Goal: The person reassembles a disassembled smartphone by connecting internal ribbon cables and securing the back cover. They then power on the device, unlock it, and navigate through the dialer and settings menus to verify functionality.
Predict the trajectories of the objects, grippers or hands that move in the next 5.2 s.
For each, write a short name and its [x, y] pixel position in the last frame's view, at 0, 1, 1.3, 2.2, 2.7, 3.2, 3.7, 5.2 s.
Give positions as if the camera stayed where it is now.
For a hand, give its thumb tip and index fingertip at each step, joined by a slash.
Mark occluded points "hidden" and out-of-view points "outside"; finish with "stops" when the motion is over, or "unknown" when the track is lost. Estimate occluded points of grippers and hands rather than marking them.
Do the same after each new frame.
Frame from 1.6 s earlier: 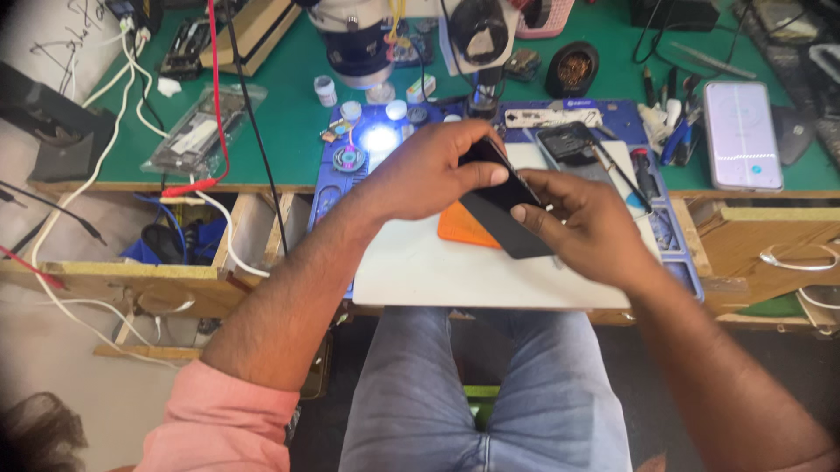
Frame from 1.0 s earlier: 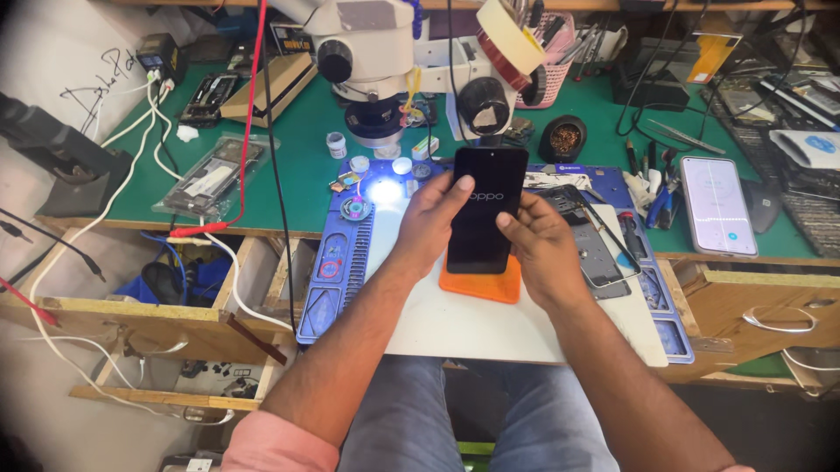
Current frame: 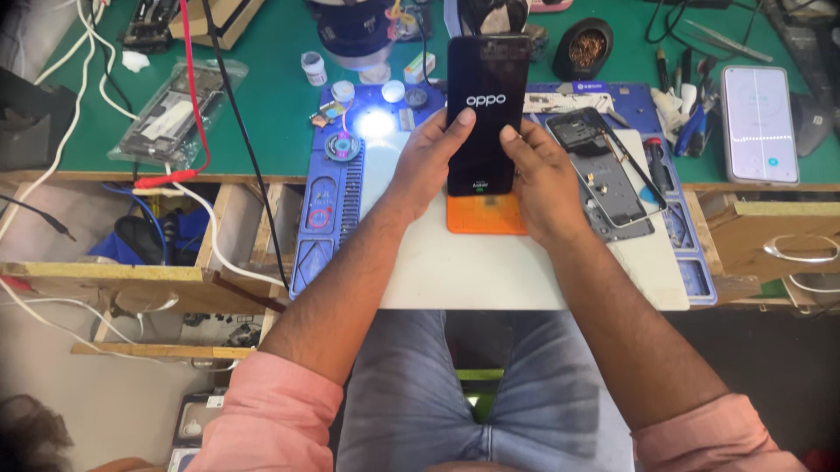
black Oppo smartphone: [484, 115] [480, 128] [482, 129] [476, 131] [472, 134] [475, 133] [473, 132] [480, 131]
left hand: [467, 114]/[488, 108] [435, 107]/[476, 115] [436, 105]/[472, 119] [429, 103]/[477, 105] [423, 100]/[485, 114] [429, 99]/[484, 112] [425, 97]/[485, 109] [436, 101]/[485, 116]
right hand: [509, 132]/[494, 121] [521, 136]/[495, 136] [523, 136]/[495, 137] [517, 136]/[490, 140] [513, 140]/[485, 147] [511, 148]/[489, 146] [508, 146]/[485, 142] [515, 147]/[493, 142]

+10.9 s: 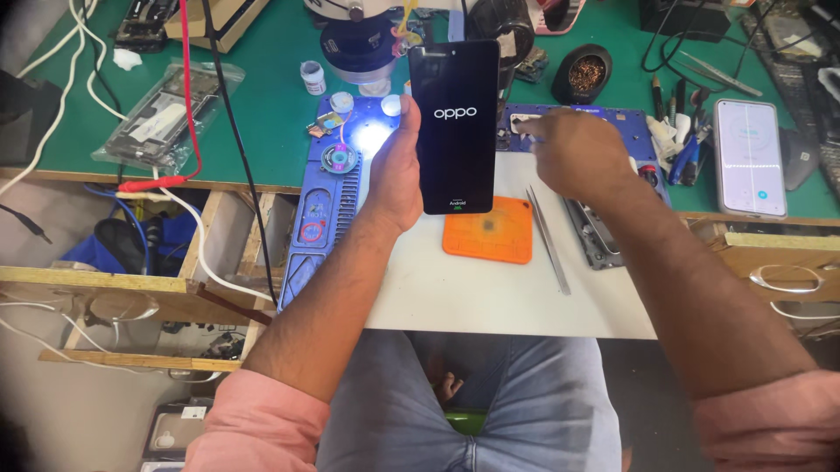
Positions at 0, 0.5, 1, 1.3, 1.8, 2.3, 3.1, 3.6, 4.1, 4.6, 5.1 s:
black Oppo smartphone: [455, 128] [465, 133] [482, 138] [486, 149] [486, 150] [488, 143] stops
left hand: [404, 102]/[448, 93] [416, 104]/[455, 92] [437, 111]/[479, 115] [447, 112]/[491, 116] [444, 112]/[486, 118] [439, 110]/[487, 133] [443, 115]/[487, 136] [444, 115]/[483, 140] [484, 150]/[493, 150] stops
right hand: [540, 146]/[523, 130] [544, 203]/[548, 182] [535, 168]/[527, 153] [524, 141]/[503, 132] [526, 139]/[504, 127] [520, 162]/[504, 142] [514, 173]/[499, 149] [516, 171]/[497, 156] [513, 167]/[497, 163] [530, 89]/[514, 133] [502, 189]/[495, 168]

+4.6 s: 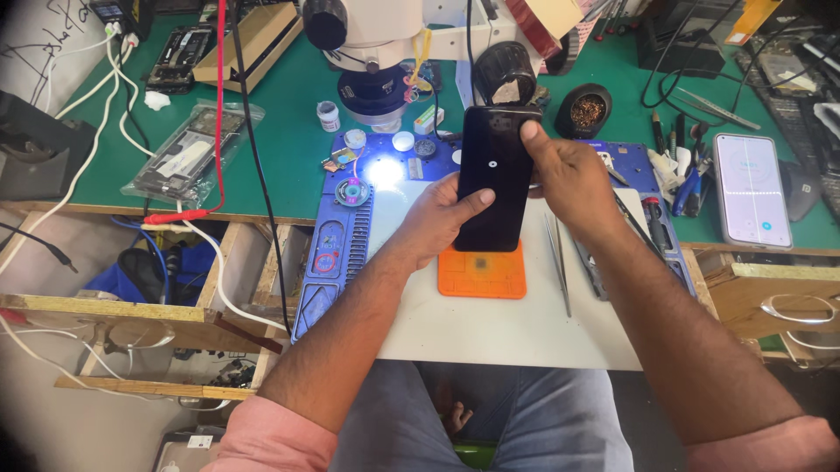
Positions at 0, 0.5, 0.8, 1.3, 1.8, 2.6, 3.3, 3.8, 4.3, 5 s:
left hand: [489, 194]/[497, 183] [487, 190]/[495, 182] [479, 183]/[488, 177] [456, 154]/[476, 176] stops
right hand: [531, 127]/[517, 167] [505, 221]/[498, 200] [504, 225]/[498, 193] stops

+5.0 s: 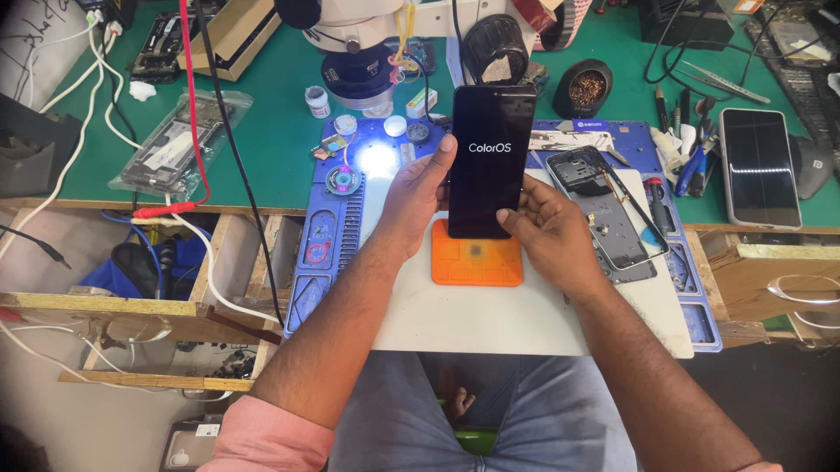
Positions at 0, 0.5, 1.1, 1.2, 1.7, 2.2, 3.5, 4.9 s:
right hand: [501, 213]/[499, 174] [547, 195]/[568, 148] [716, 191]/[801, 192] [713, 190]/[793, 187] [710, 186]/[776, 192] [706, 187]/[797, 174] [778, 171]/[812, 160] [776, 207]/[745, 186]

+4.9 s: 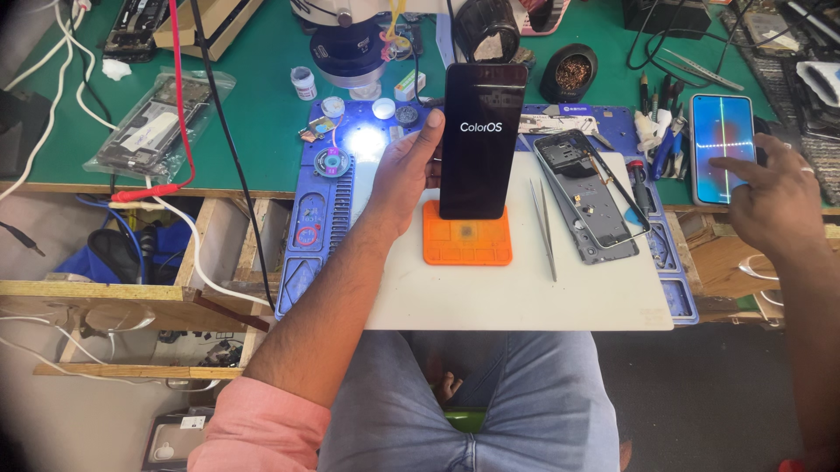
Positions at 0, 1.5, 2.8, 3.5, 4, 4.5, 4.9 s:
right hand: [749, 189]/[721, 170] [517, 168]/[530, 132] [508, 181]/[503, 149] stops

